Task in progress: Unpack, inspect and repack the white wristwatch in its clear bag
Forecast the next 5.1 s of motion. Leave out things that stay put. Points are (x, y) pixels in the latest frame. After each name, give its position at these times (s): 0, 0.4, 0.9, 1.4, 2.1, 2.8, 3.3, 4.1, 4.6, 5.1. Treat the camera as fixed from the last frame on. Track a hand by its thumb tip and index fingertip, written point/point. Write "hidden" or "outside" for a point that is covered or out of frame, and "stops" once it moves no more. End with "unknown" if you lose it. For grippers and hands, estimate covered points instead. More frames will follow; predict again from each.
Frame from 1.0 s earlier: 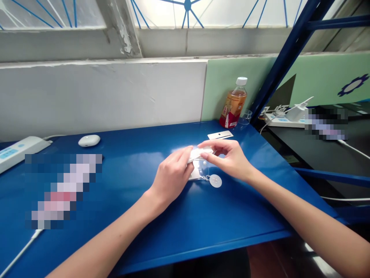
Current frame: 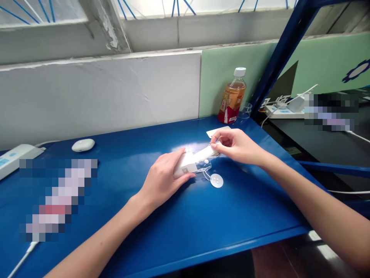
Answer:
white wristwatch: (207, 153) (200, 160) (203, 163) (199, 163) hidden hidden hidden hidden hidden hidden
left hand: (192, 174)/(186, 149) (192, 177)/(190, 157) stops
right hand: (213, 148)/(214, 149) (206, 158)/(207, 157) (212, 166)/(204, 164) (205, 165)/(200, 160) (210, 164)/(194, 167) (206, 159)/(199, 160) (199, 170)/(195, 172) (203, 167)/(198, 169) (198, 176)/(194, 167) (195, 181)/(192, 172)

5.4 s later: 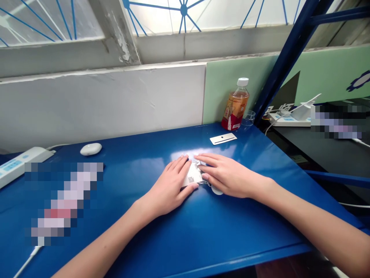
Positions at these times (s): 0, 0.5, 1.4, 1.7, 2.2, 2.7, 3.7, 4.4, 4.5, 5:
clear plastic bag with white card and round tag: (194, 174) (197, 173) (204, 176) (204, 176) (201, 178) (201, 178) (200, 177) (195, 171) stops
left hand: (199, 187)/(195, 162) (195, 185)/(198, 160) (184, 171)/(185, 171) (184, 171)/(183, 168) (200, 198)/(192, 160) (199, 202)/(191, 159) unknown
right hand: (205, 176)/(198, 172) (208, 166)/(202, 164) (206, 159)/(208, 158) (207, 171)/(203, 156) (209, 194)/(197, 161) (213, 198)/(200, 157) (215, 194)/(202, 155) (208, 173)/(204, 160) (208, 176)/(204, 164) (213, 181)/(205, 156)

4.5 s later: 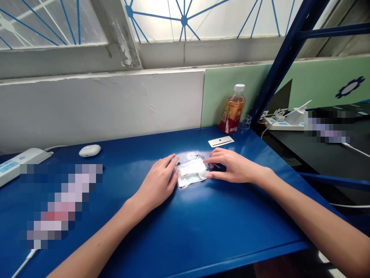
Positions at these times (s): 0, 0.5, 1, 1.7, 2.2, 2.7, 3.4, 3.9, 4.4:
left hand: (179, 170)/(179, 158) (189, 186)/(186, 162) (190, 192)/(182, 162) stops
right hand: (206, 177)/(203, 166) (211, 182)/(203, 158) (213, 186)/(203, 162) (213, 186)/(203, 160) (211, 185)/(200, 159) (211, 185)/(200, 161) (211, 185)/(201, 160) (215, 183)/(204, 160) (213, 184)/(204, 164)

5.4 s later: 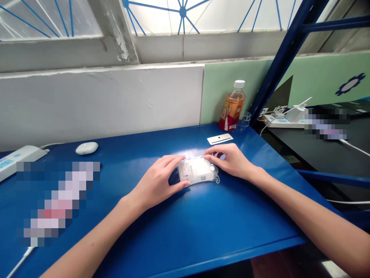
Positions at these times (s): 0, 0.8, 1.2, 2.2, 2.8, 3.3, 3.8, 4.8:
left hand: (187, 183)/(185, 159) (187, 189)/(187, 165) (188, 193)/(186, 164) (190, 193)/(185, 164) (189, 191)/(184, 165) (190, 190)/(184, 165) (193, 187)/(192, 164) (193, 187)/(193, 165)
right hand: (207, 157)/(204, 159) (210, 186)/(203, 163) (210, 186)/(200, 161) (210, 187)/(199, 161) (209, 186)/(200, 162) (214, 185)/(204, 162) (209, 182)/(202, 164) (214, 169)/(205, 170)

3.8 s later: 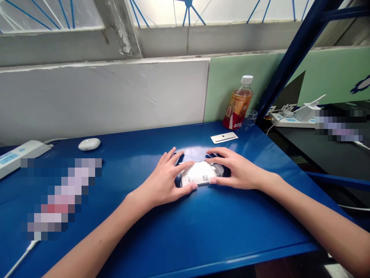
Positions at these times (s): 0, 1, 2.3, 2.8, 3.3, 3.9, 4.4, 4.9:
white wristwatch: hidden hidden hidden hidden (213, 169) (216, 168) (217, 168) (228, 147)
clear plastic bag with white card and round tag: (199, 173) (199, 173) (197, 173) (199, 172) (200, 171) (198, 172) (198, 172) (189, 170)
left hand: (196, 187)/(194, 163) (195, 187)/(196, 164) (191, 187)/(191, 166) (198, 184)/(196, 164) (196, 185)/(193, 164) (195, 186)/(192, 164) (195, 185)/(192, 165) (188, 184)/(185, 166)
right hand: (212, 182)/(205, 163) (218, 169)/(208, 169) (216, 171)/(210, 168) (211, 177)/(206, 170) (217, 177)/(215, 173) (224, 174)/(218, 162) (214, 179)/(210, 170) (232, 145)/(229, 145)

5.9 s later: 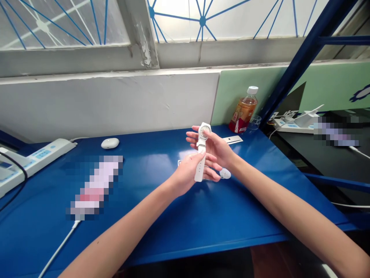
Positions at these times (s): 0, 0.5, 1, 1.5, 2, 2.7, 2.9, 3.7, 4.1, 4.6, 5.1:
white wristwatch: (203, 141) (203, 146) (207, 144) (206, 145) (206, 145) (206, 147) (206, 148) (205, 149) (206, 148) (208, 144) (210, 144)
left hand: (207, 150)/(216, 162) (210, 158)/(222, 169) (210, 160)/(220, 165) (208, 163)/(220, 167) (208, 163)/(221, 168) (209, 164)/(220, 169) (210, 165)/(220, 170) (210, 165)/(220, 171) (210, 165)/(220, 170) (212, 160)/(214, 163) (212, 160)/(218, 171)
right hand: (204, 130)/(194, 129) (203, 136)/(190, 136) (206, 135)/(194, 138) (216, 124)/(192, 138) (216, 124)/(192, 138) (216, 126)/(191, 141) (215, 126)/(191, 142) (213, 128)/(191, 143) (210, 135)/(191, 143) (210, 132)/(198, 136) (206, 138)/(194, 141)

